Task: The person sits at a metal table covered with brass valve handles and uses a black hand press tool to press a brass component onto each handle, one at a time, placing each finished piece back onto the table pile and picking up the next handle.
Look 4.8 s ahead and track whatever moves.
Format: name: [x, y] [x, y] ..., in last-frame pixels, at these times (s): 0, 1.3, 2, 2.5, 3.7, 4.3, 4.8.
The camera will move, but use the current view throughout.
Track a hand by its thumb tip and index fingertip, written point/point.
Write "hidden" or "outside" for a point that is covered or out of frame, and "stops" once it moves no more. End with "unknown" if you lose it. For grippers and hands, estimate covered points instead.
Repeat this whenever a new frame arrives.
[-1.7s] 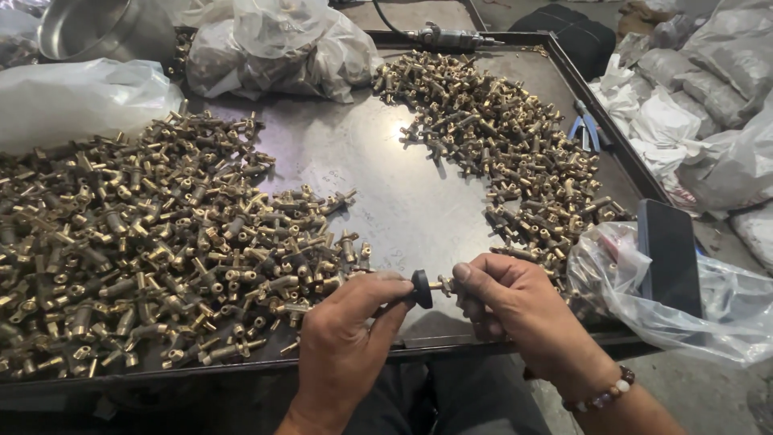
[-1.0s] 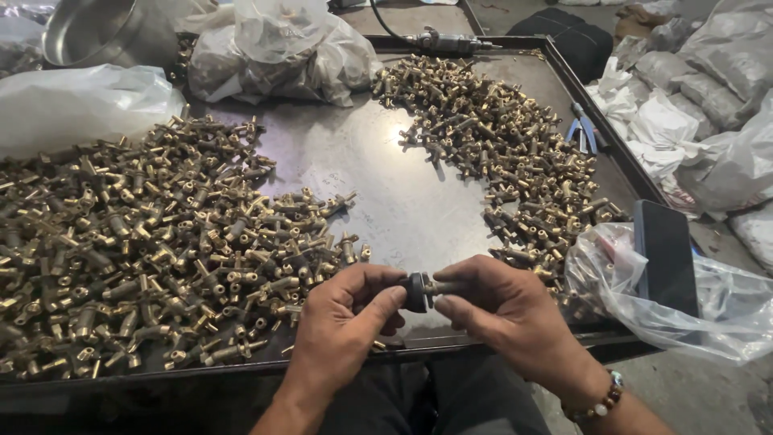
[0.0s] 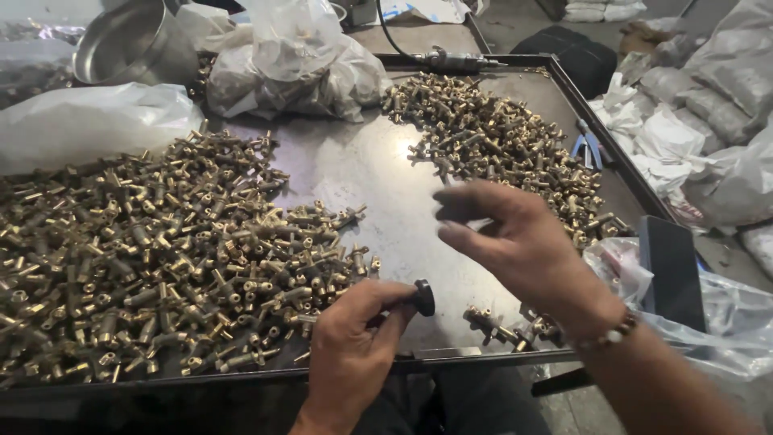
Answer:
black round hand press tool: [423, 297] [434, 310] [490, 338] [477, 361] [487, 365] [500, 380] [485, 380]
brass valve handle: hidden [463, 307] [508, 335] [501, 361] [510, 368] [521, 383] [499, 388]
left hand: [409, 305]/[409, 290] [417, 315]/[417, 302] [462, 344]/[468, 327] [457, 362]/[453, 350] [463, 375]/[466, 348] [475, 393]/[476, 367] [462, 389]/[461, 372]
right hand: [436, 225]/[431, 186] [475, 316]/[466, 300] [515, 345]/[500, 335] [522, 370]/[512, 347] [524, 378]/[509, 349] [530, 393]/[510, 370] [506, 387]/[499, 378]

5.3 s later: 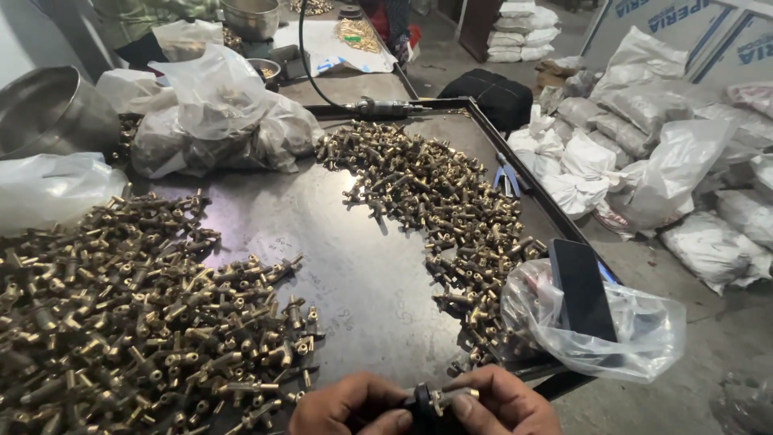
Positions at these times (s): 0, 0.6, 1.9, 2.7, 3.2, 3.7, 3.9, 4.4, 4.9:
black round hand press tool: [422, 405] [353, 373] [395, 382] [388, 375] [384, 335] [391, 339] [395, 343] [396, 353] [398, 377]
brass valve handle: [452, 396] [525, 340] [450, 114] stops
brass valve handle: hidden hidden hidden [387, 270] [412, 334] [414, 343] [417, 343] [419, 352] [416, 372]
left hand: [403, 418]/[400, 395] [338, 367]/[333, 361] [379, 390]/[388, 379] [383, 391]/[378, 376] [369, 351]/[366, 334] [377, 350]/[377, 335] [380, 349]/[381, 339] [378, 356]/[384, 348] [379, 379]/[384, 369]
right hand: [460, 402]/[457, 387] [550, 343]/[540, 342] [416, 211]/[416, 197] [391, 270]/[395, 262] [421, 340]/[414, 327] [423, 348]/[412, 338] [423, 354]/[416, 339] [423, 364]/[420, 346] [433, 380]/[423, 363]

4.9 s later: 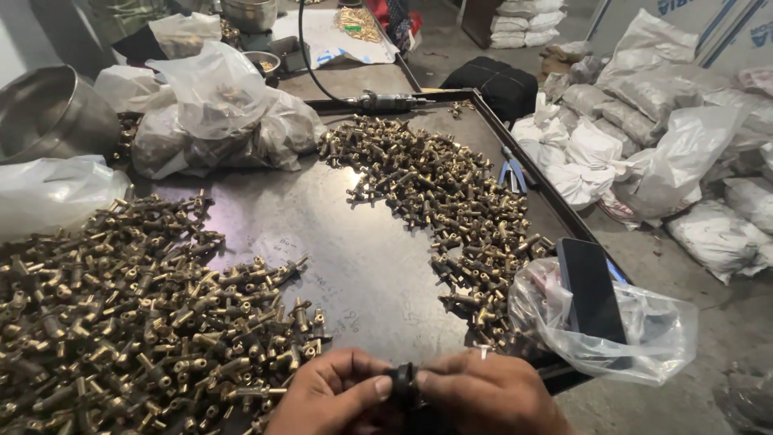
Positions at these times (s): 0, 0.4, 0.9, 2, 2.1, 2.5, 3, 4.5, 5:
black round hand press tool: [403, 384] [419, 377] [405, 402] [359, 375] [362, 376] [381, 355] [402, 354] [419, 391] [428, 382]
brass valve handle: [423, 382] [442, 370] [423, 399] hidden hidden hidden hidden hidden hidden
brass valve handle: hidden hidden hidden [449, 299] [455, 294] [440, 317] [434, 357] [437, 390] [447, 381]
left hand: [384, 386]/[388, 375] [389, 392]/[395, 369] [387, 406]/[390, 392] [344, 394]/[341, 371] [346, 395]/[345, 373] [367, 374]/[364, 350] [386, 368]/[388, 351] [398, 396]/[401, 377] [409, 394]/[408, 374]
right hand: [440, 391]/[429, 373] [446, 379]/[440, 373] [443, 417]/[433, 397] [448, 313]/[449, 286] [451, 307]/[455, 284] [445, 336]/[442, 315] [448, 369]/[443, 351] [449, 399]/[443, 379] [458, 382]/[448, 373]

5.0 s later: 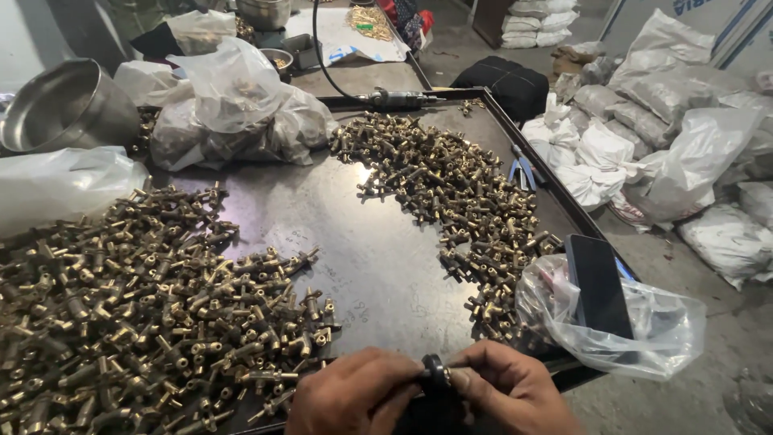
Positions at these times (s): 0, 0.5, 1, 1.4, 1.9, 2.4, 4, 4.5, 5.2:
black round hand press tool: [432, 375] [413, 396] [425, 377] [390, 364] [377, 369] [379, 366] hidden hidden [313, 409]
brass valve handle: [452, 376] [431, 395] [447, 378] [459, 301] hidden hidden hidden hidden hidden
brass valve handle: hidden hidden hidden hidden hidden [441, 274] hidden outside [292, 333]
left hand: [413, 386]/[412, 367] [395, 395]/[401, 380] [402, 392]/[405, 378] [382, 382]/[376, 367] [363, 387]/[358, 363] [368, 383]/[363, 361] unknown
right hand: [462, 377]/[452, 369] [445, 397]/[444, 376] [458, 377]/[446, 371] [451, 305]/[441, 300] [431, 257]/[448, 240] [433, 279]/[446, 269] unknown

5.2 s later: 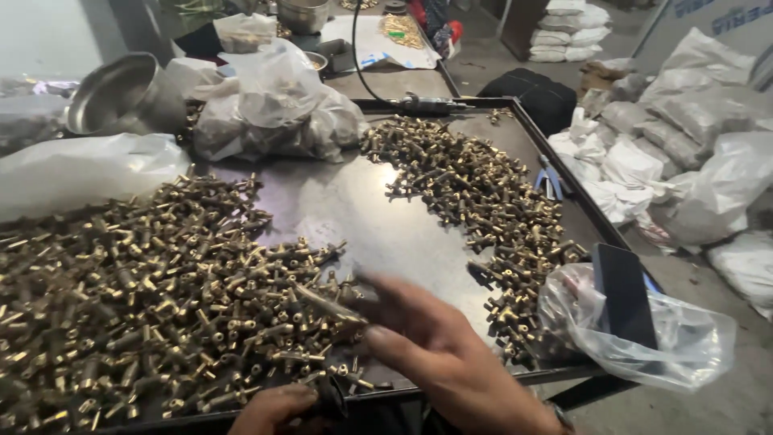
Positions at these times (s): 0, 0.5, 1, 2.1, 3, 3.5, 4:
black round hand press tool: [330, 396] [367, 407] hidden [455, 363] [452, 386] [417, 379] [423, 389]
brass valve handle: hidden [471, 268] [458, 319] [473, 369] [471, 387] [408, 265] hidden
left hand: [307, 410]/[317, 399] [345, 425]/[355, 410] unknown
right hand: [387, 323]/[373, 281] [476, 281]/[474, 266] [464, 317]/[457, 303] [489, 369]/[473, 371] [477, 386]/[470, 401] [459, 302]/[445, 281] [499, 302]/[501, 298]

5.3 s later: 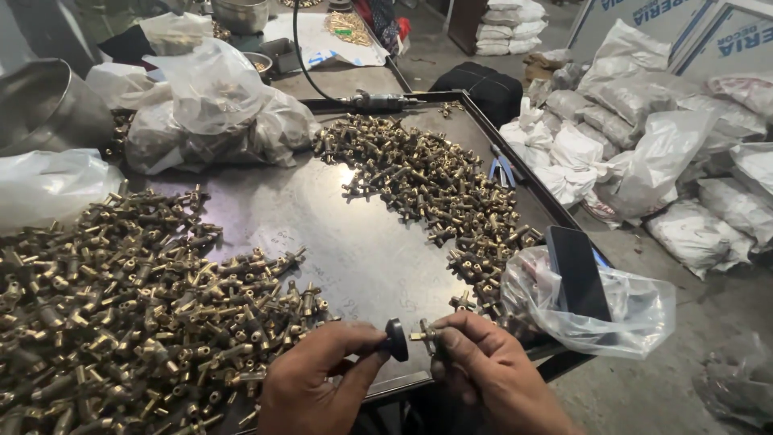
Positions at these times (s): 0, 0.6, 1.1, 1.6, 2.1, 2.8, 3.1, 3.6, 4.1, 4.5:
black round hand press tool: [395, 340] [410, 368] [424, 379] [383, 371] [389, 358] [405, 353] [415, 369] [420, 385] [431, 391] [433, 398]
brass valve handle: [430, 337] [429, 366] [448, 379] hidden hidden hidden hidden hidden hidden hidden
brass valve handle: hidden hidden hidden hidden [437, 298] [438, 353] [436, 368] [451, 387] [463, 389] [457, 400]
left hand: [381, 357]/[377, 337] [390, 374]/[394, 353] [393, 394]/[402, 376] [363, 387]/[366, 368] [375, 378]/[376, 354] [388, 368]/[388, 349] [395, 382]/[396, 360] [398, 399]/[403, 368] [412, 404]/[411, 380] [410, 410]/[413, 384]
right hand: [446, 339]/[432, 335] [442, 370]/[428, 357] [447, 365]/[442, 388] [424, 326]/[402, 278] [442, 308]/[450, 304] [450, 364]/[440, 347] [449, 387]/[442, 366] [459, 404]/[460, 373] [469, 401]/[466, 371] [474, 414]/[463, 390]

